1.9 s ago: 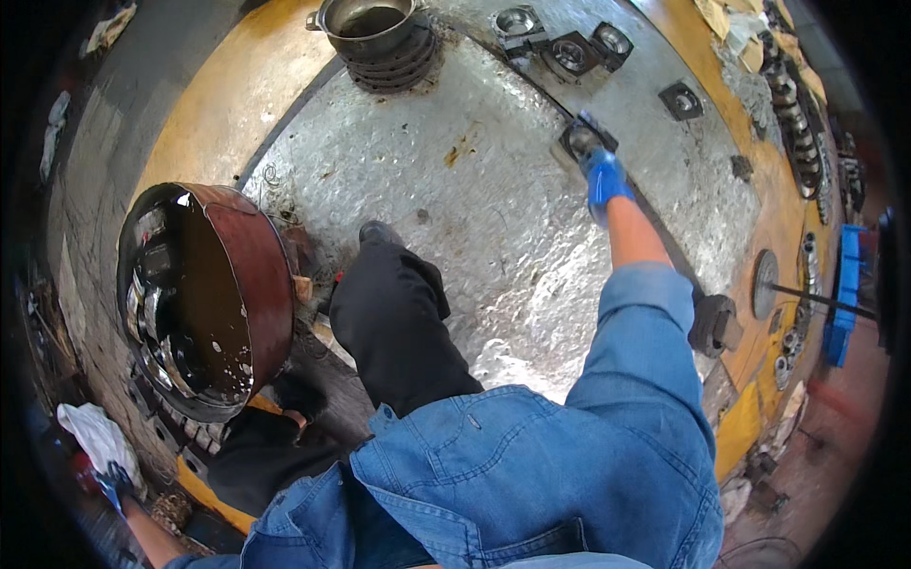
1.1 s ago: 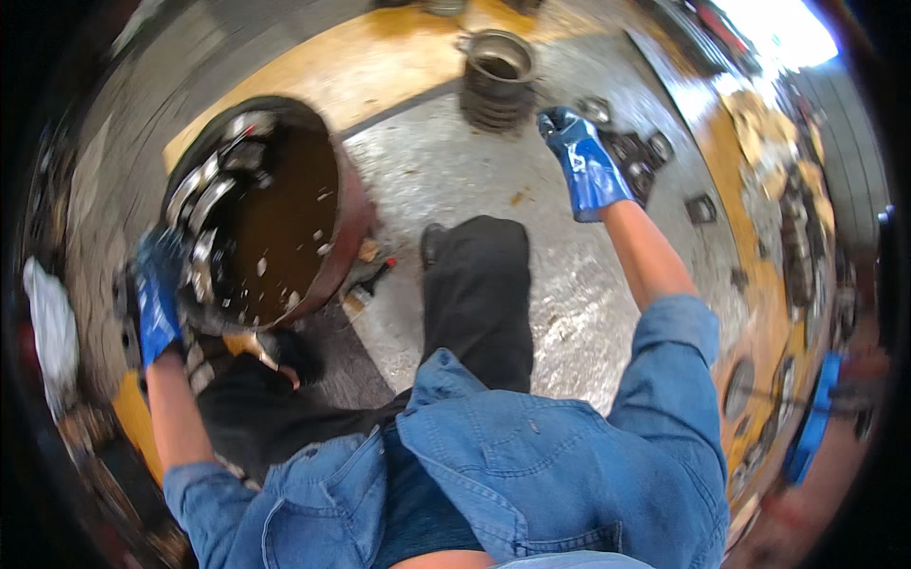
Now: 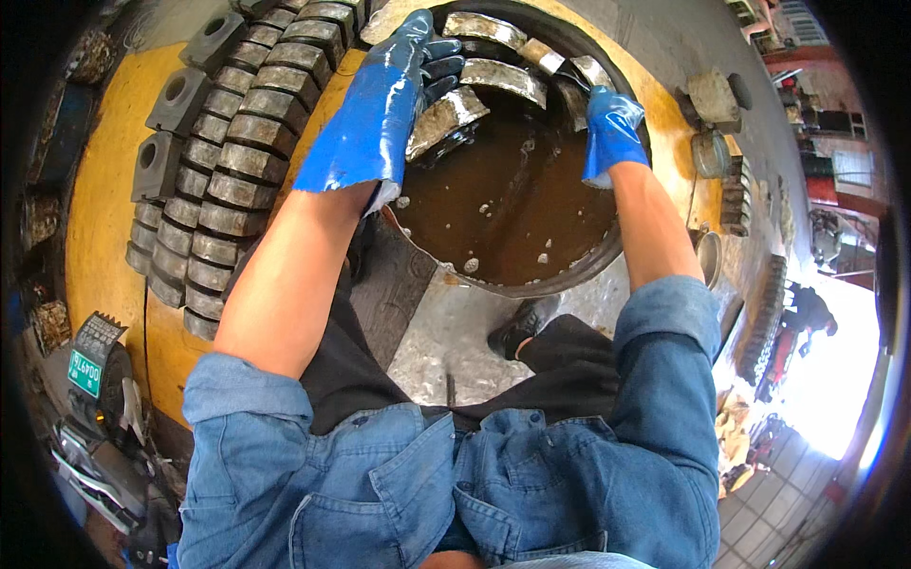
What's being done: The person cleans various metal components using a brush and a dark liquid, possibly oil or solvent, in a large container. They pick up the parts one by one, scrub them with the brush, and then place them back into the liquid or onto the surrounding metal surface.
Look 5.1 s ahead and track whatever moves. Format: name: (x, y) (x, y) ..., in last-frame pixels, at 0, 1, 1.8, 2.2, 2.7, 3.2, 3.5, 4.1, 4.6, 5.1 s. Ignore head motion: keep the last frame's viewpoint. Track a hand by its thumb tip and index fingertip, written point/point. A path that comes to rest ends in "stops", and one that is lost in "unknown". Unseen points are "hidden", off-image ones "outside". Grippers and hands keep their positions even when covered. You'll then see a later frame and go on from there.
curved metal block with round bore: (446, 124) (466, 121) (538, 194) (543, 192) (512, 182) (509, 180) (504, 181) (466, 169) (504, 179) (487, 163)
paintbrush with red-tipped black handle: (558, 65) (531, 218) hidden hidden (541, 183) (557, 188) (584, 173) (488, 161) (578, 188) (525, 166)
left hand: (408, 87)/(405, 86) (458, 152)/(440, 109) (521, 221)/(522, 175) (522, 208)/(530, 167) (473, 217)/(479, 155) (462, 197)/(469, 147) (453, 169)/(456, 164) (437, 175)/(447, 142) (453, 150)/(461, 147) (428, 157)/(447, 144)
right hand: (601, 92)/(604, 99) (555, 248)/(554, 246) (533, 227)/(547, 204) (549, 216)/(551, 211) (544, 194)/(553, 193) (562, 190)/(561, 192) (605, 167)/(596, 168) (503, 144)/(504, 147) (603, 168)/(595, 174) (534, 182)/(534, 184)

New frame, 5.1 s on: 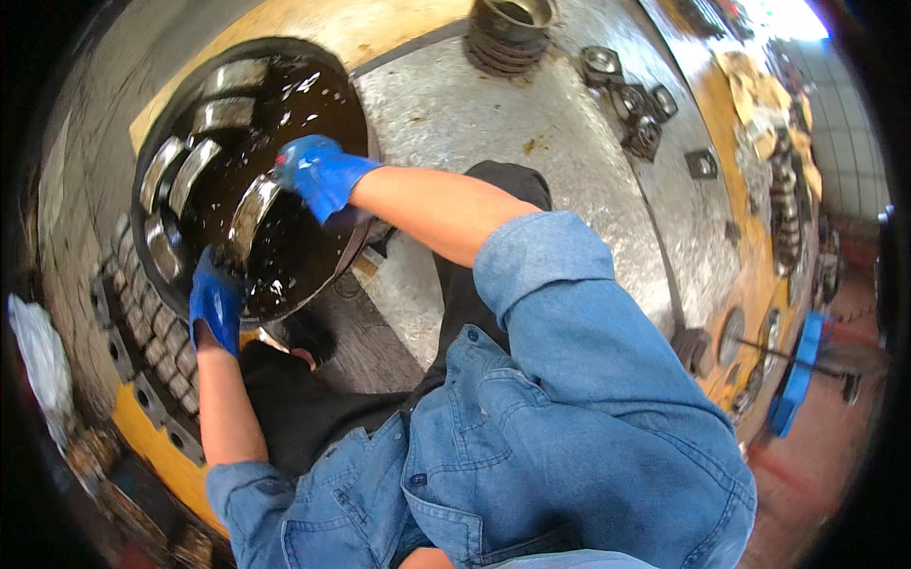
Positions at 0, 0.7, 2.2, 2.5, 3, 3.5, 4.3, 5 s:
paintbrush with red-tipped black handle: (279, 174) (222, 260) (257, 197) (308, 137) (263, 192) (284, 140) (288, 215) (287, 192)
left hand: (230, 265)/(228, 243) (223, 289)/(211, 263) (205, 248)/(222, 236) (209, 236)/(216, 231) (269, 246)/(234, 211) (269, 219)/(250, 219) (244, 223)/(254, 214) (226, 238)/(228, 235)
right hand: (281, 181)/(290, 177) (222, 297)/(221, 292) (241, 173)/(251, 171) (293, 114)/(301, 115) (256, 190)/(257, 180) (293, 99)/(286, 118) (280, 205)/(284, 202) (282, 157)/(289, 168)

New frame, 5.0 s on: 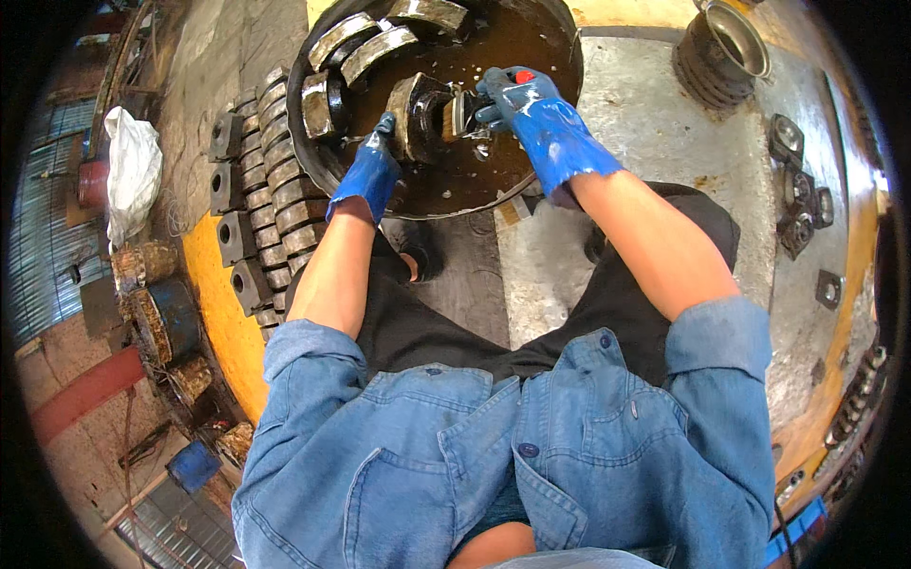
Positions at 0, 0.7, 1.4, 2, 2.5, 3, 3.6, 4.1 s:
curved metal block with round bore: (420, 117) (419, 120) (406, 124) (405, 135) stops
paintbrush with red-tipped black handle: (475, 108) (445, 131) (435, 120) (435, 108) (447, 101) (440, 110) stops
left hand: (392, 123)/(393, 123) (375, 113)/(391, 134) (367, 133)/(378, 144) (387, 153)/(391, 157) (383, 137)/(401, 143) (385, 142)/(391, 146) (395, 156)/(399, 146) (381, 144)/(395, 149)
right hand: (484, 73)/(485, 87) (462, 144)/(453, 139) (458, 143)/(441, 134) (451, 83)/(446, 91) (467, 72)/(458, 81) (461, 81)/(456, 85) (456, 74)/(448, 85) (438, 81)/(436, 86)

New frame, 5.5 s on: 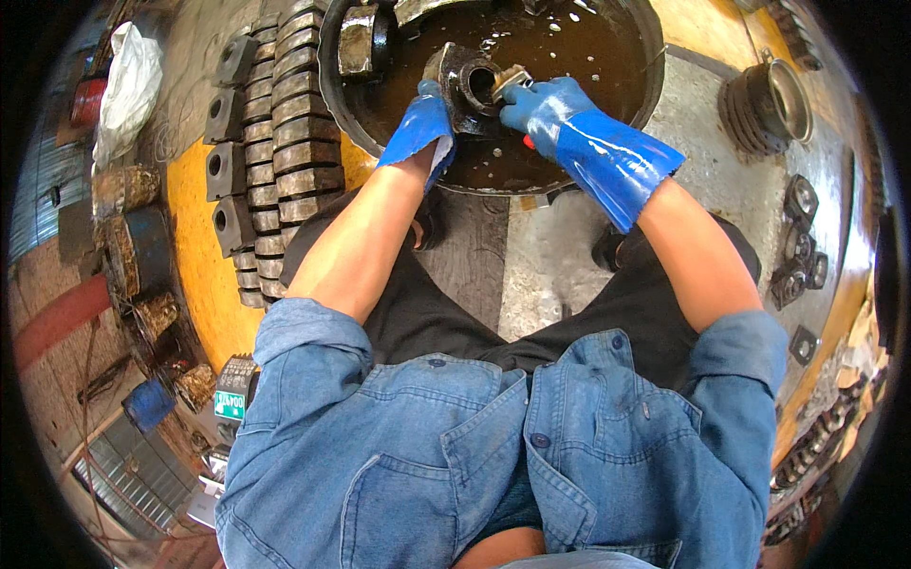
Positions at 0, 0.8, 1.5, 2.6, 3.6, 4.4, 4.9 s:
paintbrush with red-tipped black handle: (512, 94) (522, 92) (525, 90) (515, 76) (519, 70) (523, 81) (521, 90)
left hand: (454, 78)/(457, 79) (469, 71)/(473, 81) (472, 77)/(460, 79) (465, 60)/(461, 65) (452, 68)/(452, 73) (463, 70)/(464, 74) (464, 66)/(466, 70)
right hand: (543, 129)/(512, 117) (548, 101)/(519, 96) (557, 119)/(524, 105) (561, 53)/(545, 60) (555, 44)/(537, 53) (525, 95)/(515, 87) (546, 115)/(514, 102)

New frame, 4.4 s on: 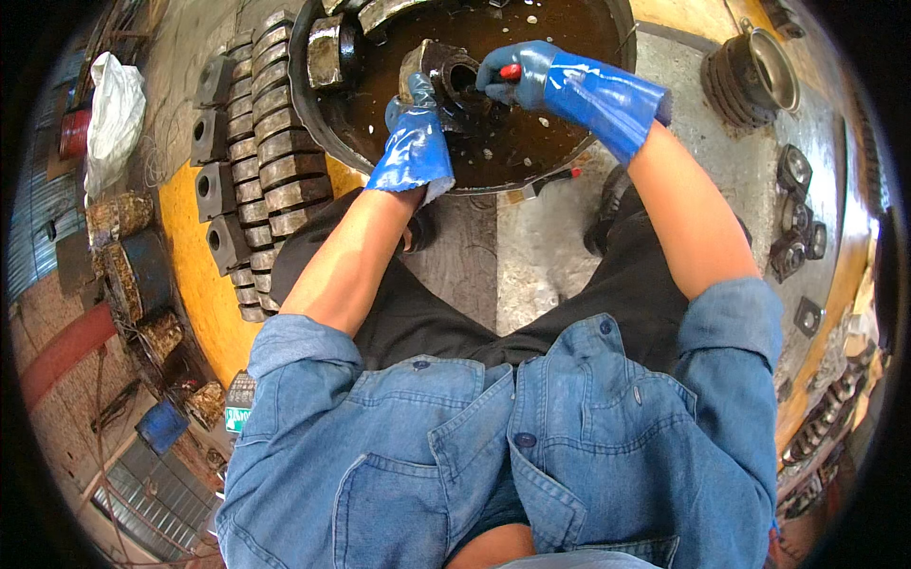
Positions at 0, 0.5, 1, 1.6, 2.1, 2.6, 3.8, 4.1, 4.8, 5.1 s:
curved metal block with round bore: (444, 80) (443, 83) (440, 82) (443, 85) (438, 89) (431, 86) (429, 83) (424, 80) (433, 77) (437, 75)
paintbrush with red-tipped black handle: (492, 75) (492, 85) (483, 81) (477, 69) (500, 46) (485, 101) (481, 98) (503, 46) (489, 100) (466, 106)
left hand: (430, 72)/(434, 75) (431, 67)/(435, 71) (424, 72)/(431, 76) (418, 77)/(427, 81) (405, 81)/(418, 90) (387, 77)/(404, 88) (395, 78)/(407, 77) (379, 83)/(386, 85) (391, 64)/(399, 72) (405, 65)/(417, 80)
right hand: (496, 89)/(485, 82) (520, 107)/(485, 98) (511, 96)/(479, 84) (487, 65)/(476, 57) (503, 46)/(493, 38) (482, 86)/(481, 90) (484, 87)/(485, 83) (501, 44)/(495, 36) (491, 100)/(485, 93) (473, 108)/(461, 100)

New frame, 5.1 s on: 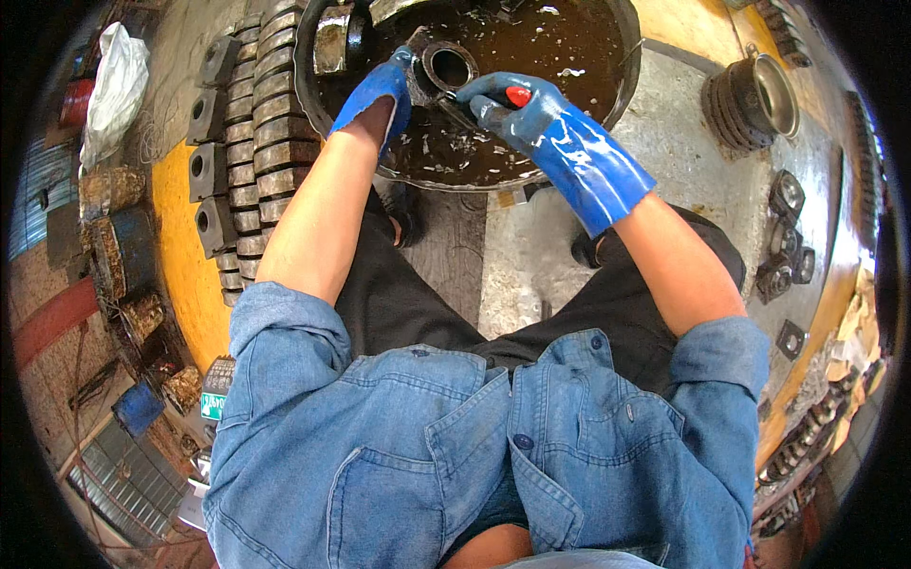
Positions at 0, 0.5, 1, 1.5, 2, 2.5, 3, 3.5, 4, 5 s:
curved metal block with round bore: (441, 71) (435, 59) (458, 63) (458, 99) (458, 99) (458, 99) (479, 63) (498, 84) (515, 102) (515, 102)
paintbrush with red-tipped black handle: (467, 104) (476, 80) (546, 43) (486, 83) (471, 160) (526, 57) (572, 42) (591, 48) (565, 46) (547, 45)
left hand: (411, 59)/(421, 76) (436, 79)/(424, 54) (457, 72)/(445, 66) (405, 56)/(417, 58) (351, 34)/(386, 24) (434, 35)/(428, 27) (504, 92)/(499, 72) (468, 108)/(489, 56) (444, 133)/(438, 65) (491, 67)/(489, 44)
right hand: (474, 107)/(463, 98) (496, 72)/(483, 61) (560, 30)/(553, 23) (479, 84)/(468, 72) (492, 194)/(468, 180) (535, 56)/(520, 45) (565, 52)/(558, 41) (579, 50)/(575, 37) (562, 51)/(550, 40) (564, 62)/(554, 48)

